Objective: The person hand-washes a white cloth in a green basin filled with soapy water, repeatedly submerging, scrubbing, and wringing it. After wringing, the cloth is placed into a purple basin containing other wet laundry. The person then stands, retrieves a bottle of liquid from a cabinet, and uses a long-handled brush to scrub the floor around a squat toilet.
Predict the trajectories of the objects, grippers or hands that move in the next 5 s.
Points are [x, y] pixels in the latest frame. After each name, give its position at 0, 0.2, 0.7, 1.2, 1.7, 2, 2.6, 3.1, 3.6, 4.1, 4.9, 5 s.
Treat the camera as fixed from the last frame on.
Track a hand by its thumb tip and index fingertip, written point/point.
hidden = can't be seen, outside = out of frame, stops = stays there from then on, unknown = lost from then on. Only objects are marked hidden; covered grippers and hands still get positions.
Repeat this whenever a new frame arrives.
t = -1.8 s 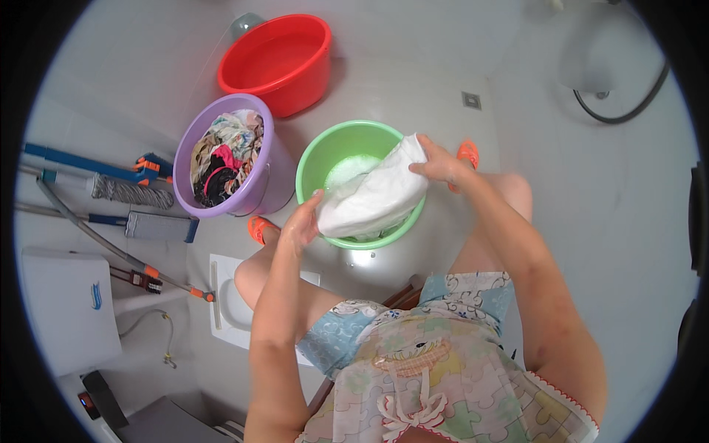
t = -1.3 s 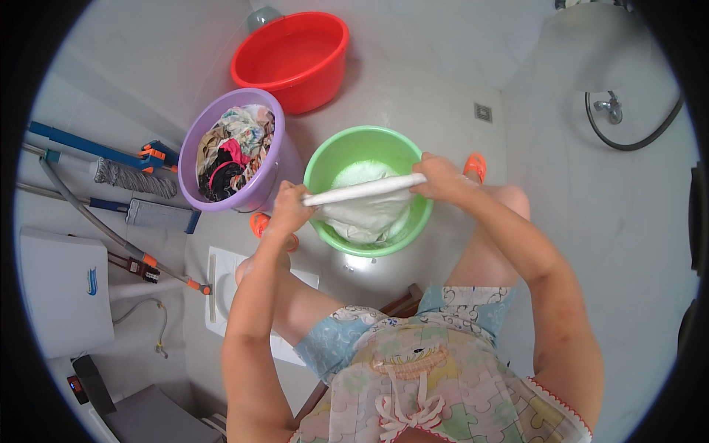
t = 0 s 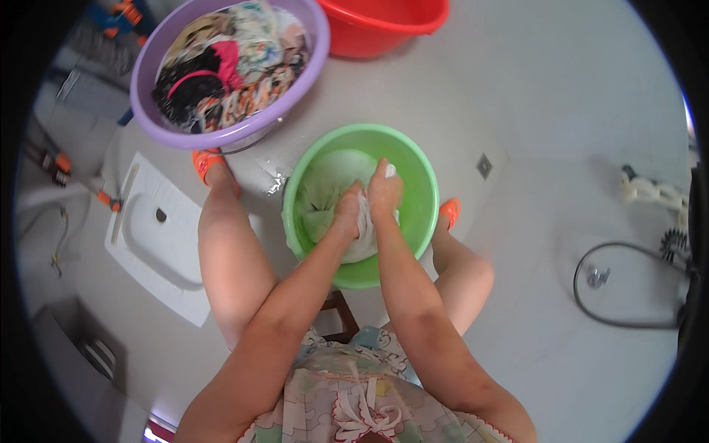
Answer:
white cloth: [346, 221] [359, 212] [344, 218] [363, 212] [358, 211] [380, 223] [401, 222] [398, 254] [406, 247] [362, 213] stops
left hand: [349, 178]/[362, 187] [357, 177]/[368, 188] [361, 180]/[372, 194] [347, 156]/[358, 175] [327, 137]/[352, 152] [342, 182]/[332, 189] [362, 202]/[362, 194] [360, 182]/[354, 184] [333, 239]/[333, 196] [338, 152]/[367, 162] [358, 173]/[376, 177] [353, 173]/[372, 176]
right hand: [375, 165]/[370, 186] [373, 173]/[373, 189] [375, 171]/[368, 194] [422, 170]/[406, 166] [392, 233]/[387, 213] [436, 241]/[441, 227] [465, 230]/[448, 216] [454, 277]/[463, 253] [468, 251]/[463, 239] [385, 167]/[381, 162] [362, 161]/[362, 171] [360, 159]/[361, 170]

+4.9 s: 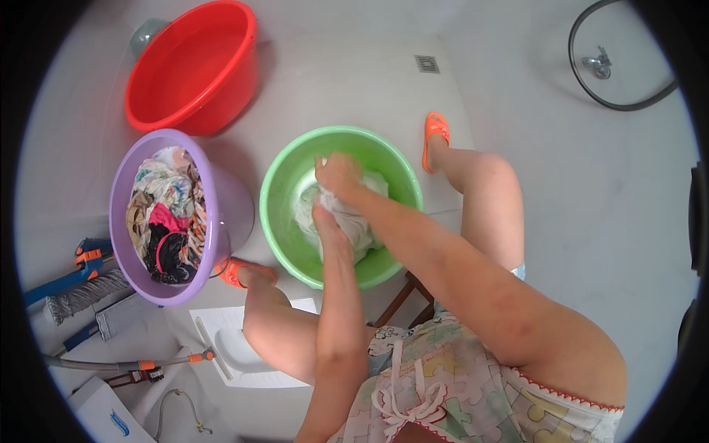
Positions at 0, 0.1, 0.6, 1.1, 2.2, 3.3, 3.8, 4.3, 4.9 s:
white cloth: [349, 219] [349, 215] [357, 203] [354, 210] [347, 219] [363, 209] [372, 213] [376, 209] [378, 216]
left hand: [317, 188]/[331, 177] [312, 193]/[326, 181] [314, 201]/[328, 191] [315, 194]/[330, 187] [271, 217]/[282, 208] [443, 256]/[427, 224] [318, 210]/[337, 186] [287, 220]/[264, 199] [335, 226]/[316, 199]
right hand: [311, 177]/[322, 182] [306, 179]/[319, 183] [307, 199]/[321, 203] [312, 183]/[321, 189] [390, 163]/[383, 167] [362, 145]/[351, 151] [389, 167]/[356, 175] [420, 140]/[397, 153] [417, 164]/[419, 119]

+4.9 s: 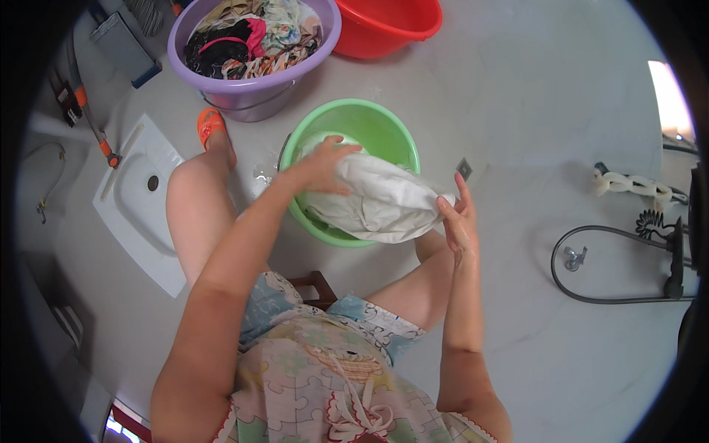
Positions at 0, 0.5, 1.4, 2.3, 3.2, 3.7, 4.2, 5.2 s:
white cloth: [377, 199] [381, 186] [351, 187] [355, 189] [411, 169] [490, 145] [451, 122] [348, 183]
left hand: [342, 175]/[357, 146] [354, 144]/[358, 134] [357, 131]/[362, 143] [345, 145]/[350, 153] [330, 178]/[317, 147] [336, 198]/[328, 148] [341, 207]/[343, 195] [328, 229]/[322, 216]
right hand: [437, 194]/[456, 178] [437, 213]/[444, 207] [363, 120]/[360, 139] [349, 146]/[349, 152] [490, 127]/[469, 125] [625, 145]/[596, 125] [604, 73]/[580, 67] [367, 194]/[362, 190]

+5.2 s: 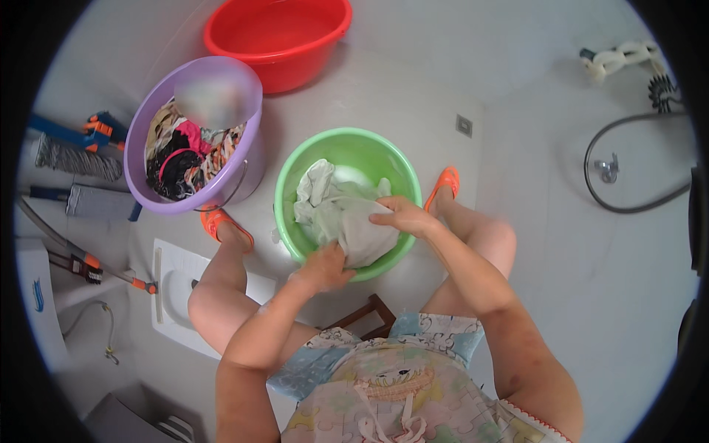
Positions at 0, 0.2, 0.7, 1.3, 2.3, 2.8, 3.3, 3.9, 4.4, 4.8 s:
white cloth: [349, 216] [345, 216] [368, 216] [354, 199] [357, 204] [353, 206] [356, 202] [345, 211] [364, 221] [348, 220]
left hand: [352, 267]/[342, 256] [323, 234]/[331, 216] [312, 191]/[326, 173] [297, 176]/[323, 161] [312, 168]/[326, 175] [310, 172]/[321, 170] [315, 177]/[321, 184] [284, 155]/[306, 167] [316, 195]/[319, 181] [319, 204]/[329, 211]
right hand: [370, 219]/[366, 215] [380, 251]/[395, 240] [423, 221]/[439, 215] [405, 169]/[375, 162] [305, 186]/[312, 180] [318, 162]/[320, 173] [317, 157]/[317, 172] [385, 195]/[390, 188] [403, 198]/[396, 189] [364, 152]/[365, 158]

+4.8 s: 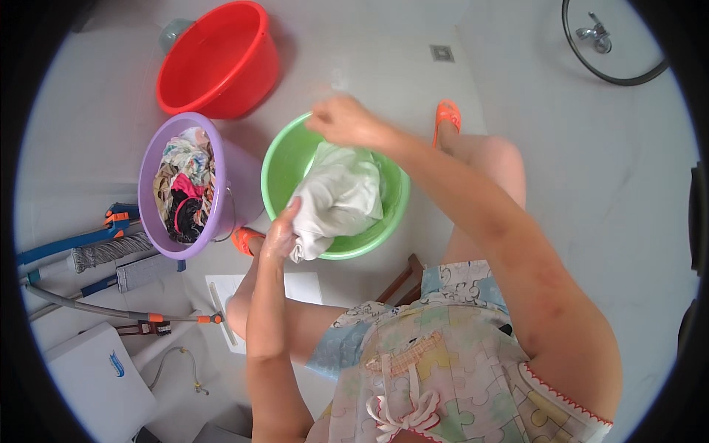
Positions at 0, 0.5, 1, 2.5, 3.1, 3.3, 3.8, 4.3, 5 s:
white cloth: [335, 199] [313, 198] [311, 193] [318, 183] [322, 183] [327, 181] [333, 194] [334, 182] [331, 194]
right hand: [313, 134]/[320, 138] [341, 155]/[345, 150] [350, 132]/[350, 141] [349, 135]/[350, 128] [320, 144]/[313, 145] [315, 155]/[311, 152] [308, 159]/[321, 167] [311, 167]/[320, 173] [311, 156]/[318, 172]

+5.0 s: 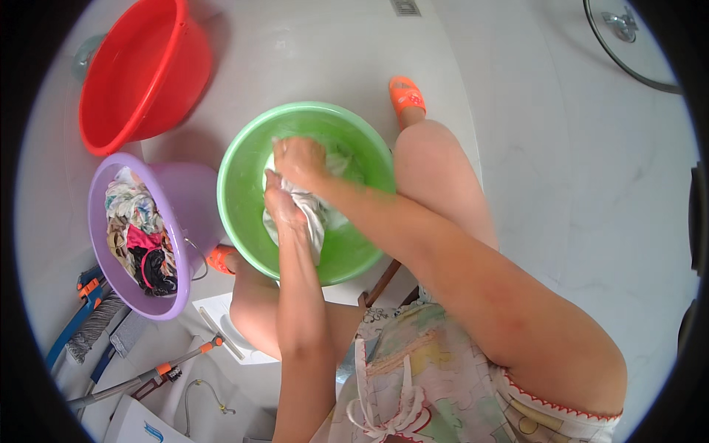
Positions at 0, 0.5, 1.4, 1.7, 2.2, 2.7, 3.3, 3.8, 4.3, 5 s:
white cloth: [305, 205] [318, 182] [312, 174] [308, 210] [327, 229] [338, 214] [349, 214] [333, 203] [333, 215] [299, 229]
left hand: [266, 170]/[284, 161] [271, 168]/[291, 160] [308, 221]/[283, 201] [291, 235]/[298, 209] [270, 207]/[255, 199] [289, 194]/[288, 180] [302, 189]/[294, 170] [263, 221]/[279, 203] [315, 221]/[311, 194] [263, 236]/[254, 231]
right hand: [272, 166]/[283, 180] [268, 188]/[275, 190] [354, 99]/[347, 118] [339, 185]/[322, 146] [335, 223]/[330, 188] [376, 235]/[366, 179] [390, 229]/[374, 174] [367, 109]/[356, 105] [345, 206]/[329, 168] [351, 218]/[341, 186]

